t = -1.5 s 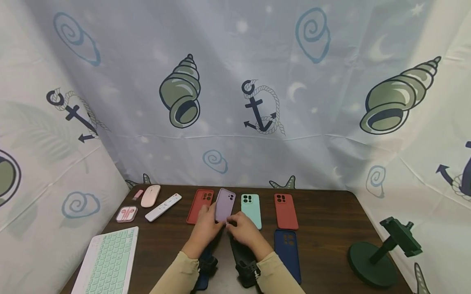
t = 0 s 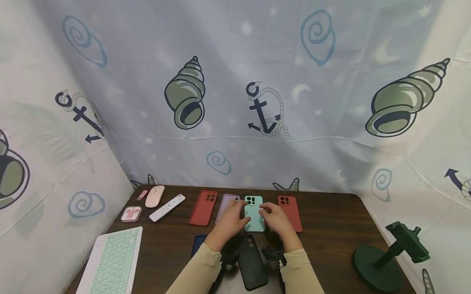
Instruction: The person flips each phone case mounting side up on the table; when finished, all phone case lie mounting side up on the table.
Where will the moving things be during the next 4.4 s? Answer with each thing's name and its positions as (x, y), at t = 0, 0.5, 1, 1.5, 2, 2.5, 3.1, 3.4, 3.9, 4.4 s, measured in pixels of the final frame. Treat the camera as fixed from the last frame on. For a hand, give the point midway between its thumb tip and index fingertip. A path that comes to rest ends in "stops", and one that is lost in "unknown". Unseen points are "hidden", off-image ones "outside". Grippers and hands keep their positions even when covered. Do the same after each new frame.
mint green phone case: (254, 214) (254, 214) (254, 214) (254, 212) (255, 208) stops
left hand: (243, 210) (247, 212) (247, 212) (248, 214) (252, 213) (253, 211) (248, 206) (244, 205) (238, 204) (242, 211)

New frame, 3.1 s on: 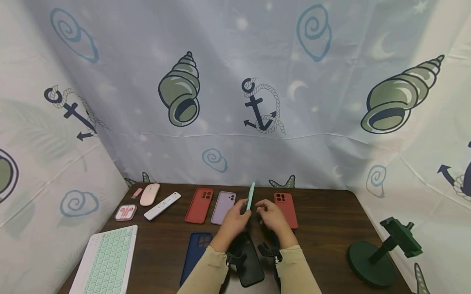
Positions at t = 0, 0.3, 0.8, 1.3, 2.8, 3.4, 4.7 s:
left hand: (244, 204) (240, 202) (234, 202) (238, 208) (263, 204) (273, 215) (275, 215)
right hand: (251, 206) (249, 211) (248, 210) (249, 208) (274, 201) (289, 208) (282, 203)

